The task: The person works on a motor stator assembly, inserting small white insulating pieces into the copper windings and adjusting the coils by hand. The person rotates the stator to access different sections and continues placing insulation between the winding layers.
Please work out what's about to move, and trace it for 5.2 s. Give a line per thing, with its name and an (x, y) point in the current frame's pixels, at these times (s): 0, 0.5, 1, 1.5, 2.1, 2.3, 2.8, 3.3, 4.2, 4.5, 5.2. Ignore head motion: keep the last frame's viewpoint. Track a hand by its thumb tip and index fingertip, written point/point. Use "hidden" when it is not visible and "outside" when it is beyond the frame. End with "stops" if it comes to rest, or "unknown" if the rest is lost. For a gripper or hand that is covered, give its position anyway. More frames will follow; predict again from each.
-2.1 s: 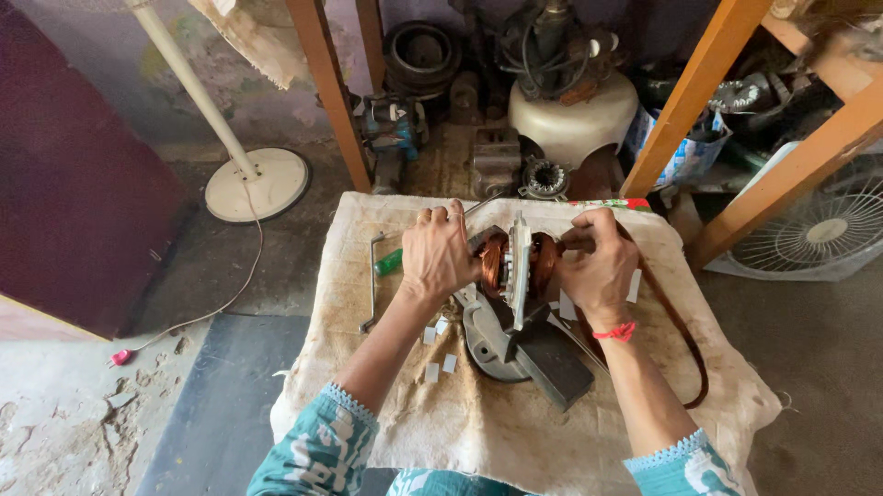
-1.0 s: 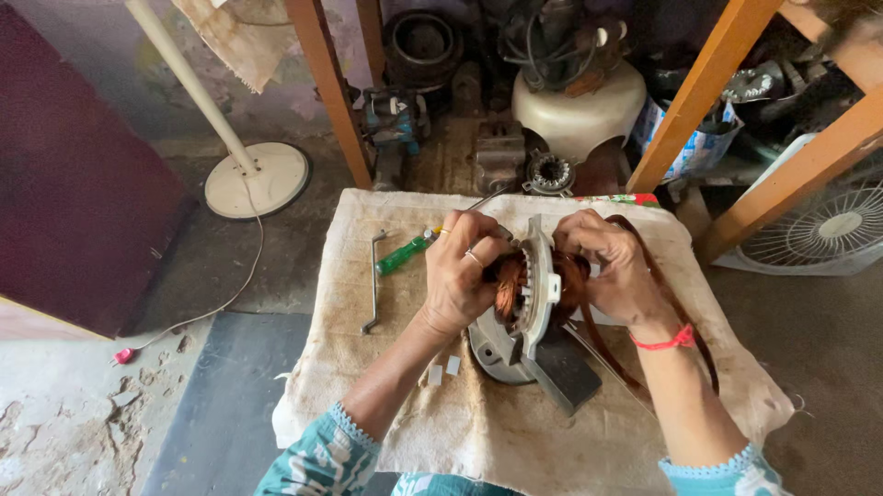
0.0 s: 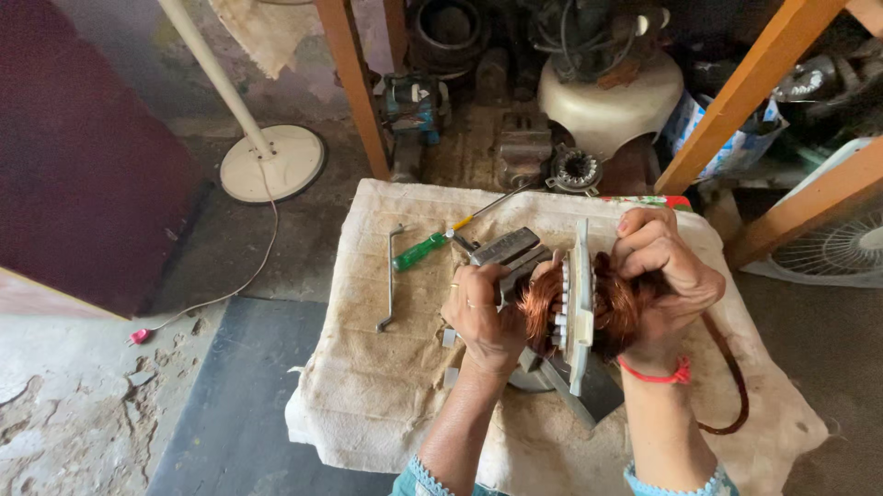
motor stator with copper windings: (579, 306) (622, 351) (679, 375) (643, 392) (563, 332) (551, 334) (554, 321) (561, 293) (565, 290) (567, 282) (560, 278)
left hand: (529, 279)/(503, 271) (550, 322)/(553, 288) (572, 359)/(534, 322) (542, 348)/(567, 336) (500, 331)/(516, 289) (494, 329)/(492, 326) (497, 309)/(529, 279) (559, 331)/(540, 259) (571, 336)/(536, 259) (553, 325)/(523, 248) (525, 268)/(508, 233)
right hand: (608, 252)/(627, 277) (644, 305)/(659, 318) (674, 329)/(701, 340) (672, 374)/(679, 358) (607, 324)/(636, 268) (611, 335)/(595, 285) (640, 326)/(591, 274) (585, 348)/(598, 252) (577, 349)/(609, 267) (621, 328)/(610, 242) (614, 265)/(609, 229)

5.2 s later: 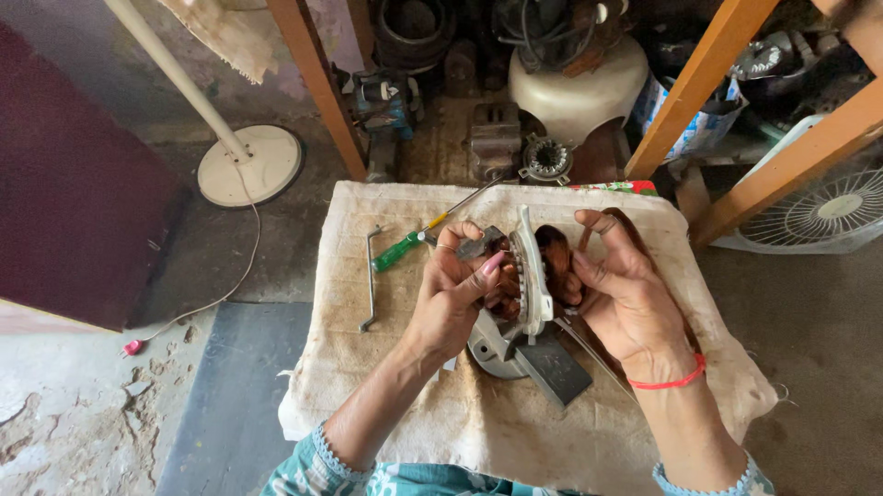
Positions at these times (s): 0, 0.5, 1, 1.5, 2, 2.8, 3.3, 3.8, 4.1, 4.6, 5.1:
motor stator with copper windings: (530, 274) (535, 281) (519, 261) (525, 272) (531, 270) (512, 257) (520, 253) (516, 263) (510, 251) (505, 234) (500, 222)
left hand: (495, 268)/(478, 233) (443, 230)/(499, 244) (523, 304)/(482, 233) (524, 317)/(489, 241) (530, 311)/(483, 246) (517, 296)/(472, 239) (437, 231)/(474, 221) (539, 301)/(476, 233) (548, 298)/(470, 225) (520, 273)/(457, 211) (509, 262)/(444, 210)
right hand: (580, 259)/(575, 223) (592, 248)/(576, 235) (556, 334)/(568, 219) (538, 331)/(576, 242) (543, 325)/(586, 256) (568, 249)/(572, 226) (574, 221)/(580, 208) (520, 306)/(555, 215) (537, 299)/(555, 220) (528, 278)/(572, 211) (515, 262)/(560, 206)

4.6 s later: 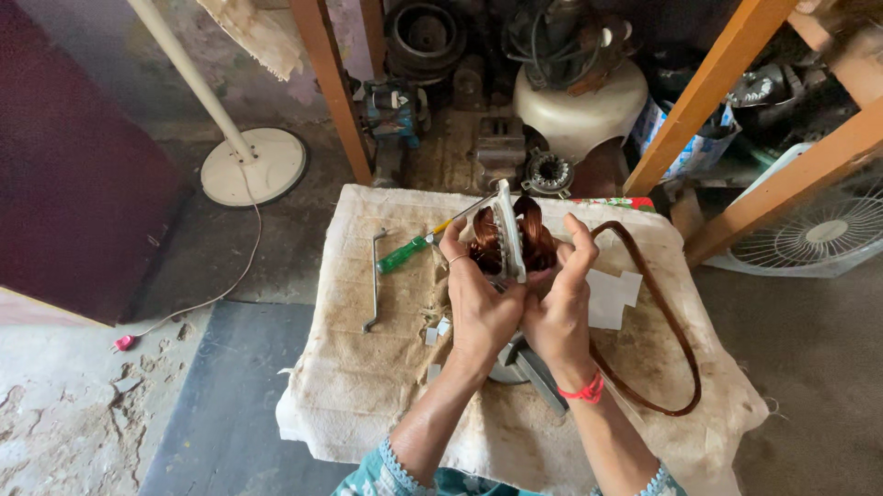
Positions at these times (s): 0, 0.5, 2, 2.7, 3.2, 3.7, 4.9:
motor stator with copper windings: (509, 238) (504, 227) (530, 228) (518, 238) (517, 213) (519, 220) (516, 227)
left hand: (522, 276)/(465, 215) (511, 266)/(451, 213) (456, 155)/(484, 154) (484, 207)/(479, 173) (491, 198)/(481, 152) (486, 185)/(490, 151) (475, 197)/(496, 159)
right hand: (528, 281)/(573, 219) (517, 265)/(562, 213) (535, 282)/(523, 291) (583, 258)/(602, 238) (544, 220)/(564, 197) (588, 224)/(621, 206) (622, 206)/(621, 193)

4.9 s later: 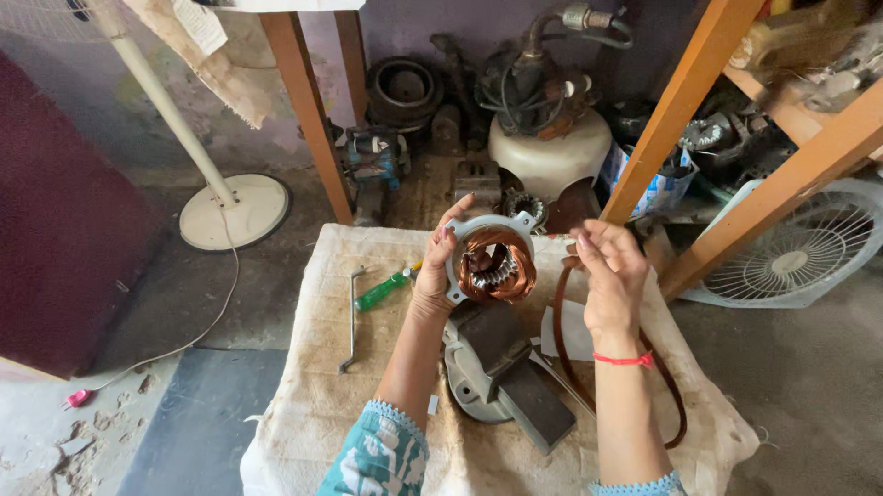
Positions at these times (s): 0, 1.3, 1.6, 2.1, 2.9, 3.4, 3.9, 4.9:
right hand: (588, 238)/(586, 226) (581, 303)/(578, 288) (511, 340)/(532, 309) (526, 300)/(569, 266) (531, 290)/(533, 261) (531, 289)/(526, 260) (541, 304)/(576, 256) (512, 253)/(535, 242)

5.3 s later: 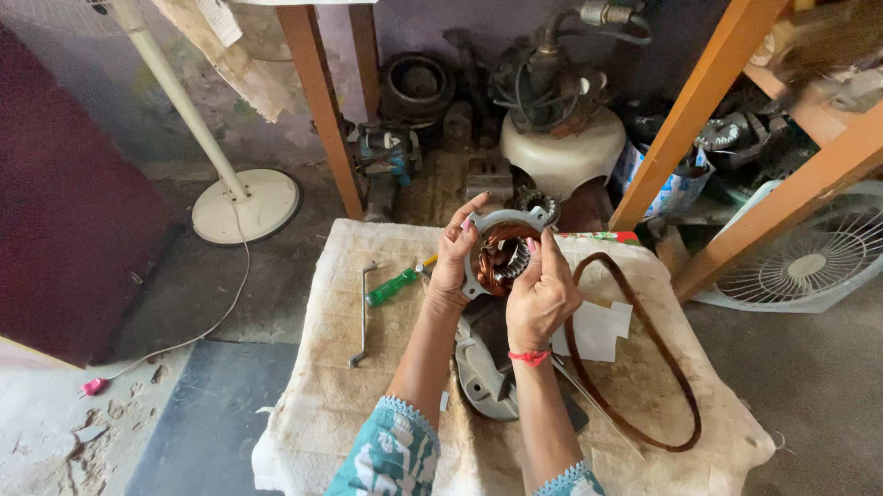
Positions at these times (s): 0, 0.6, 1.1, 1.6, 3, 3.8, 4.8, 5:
right hand: (538, 243)/(546, 227) (558, 252)/(576, 225) (537, 242)/(531, 218) (506, 241)/(506, 226) (543, 225)/(536, 213) (534, 260)/(551, 240) (534, 248)/(539, 212) (531, 251)/(539, 213)

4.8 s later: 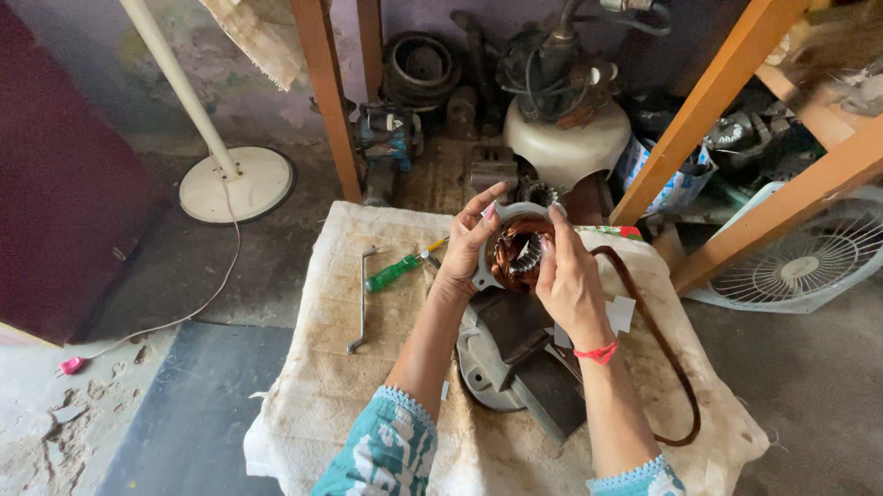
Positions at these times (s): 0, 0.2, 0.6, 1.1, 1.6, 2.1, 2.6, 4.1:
motor stator with copper windings: (521, 249) (520, 251) (507, 273) (524, 256) (518, 269) (517, 273) (512, 271) (518, 282)
left hand: (495, 213)/(504, 187) (492, 219)/(504, 181) (433, 253)/(503, 187) (483, 228)/(519, 202) (480, 222)/(508, 218) (486, 237)/(512, 230) (486, 232)/(510, 226) (496, 235)/(516, 233)
right hand: (548, 241)/(556, 204) (547, 243)/(558, 204) (563, 258)/(557, 246) (537, 238)/(551, 241) (515, 275)/(545, 250) (494, 296)/(535, 263) (515, 283)/(526, 257) (526, 297)/(534, 266)

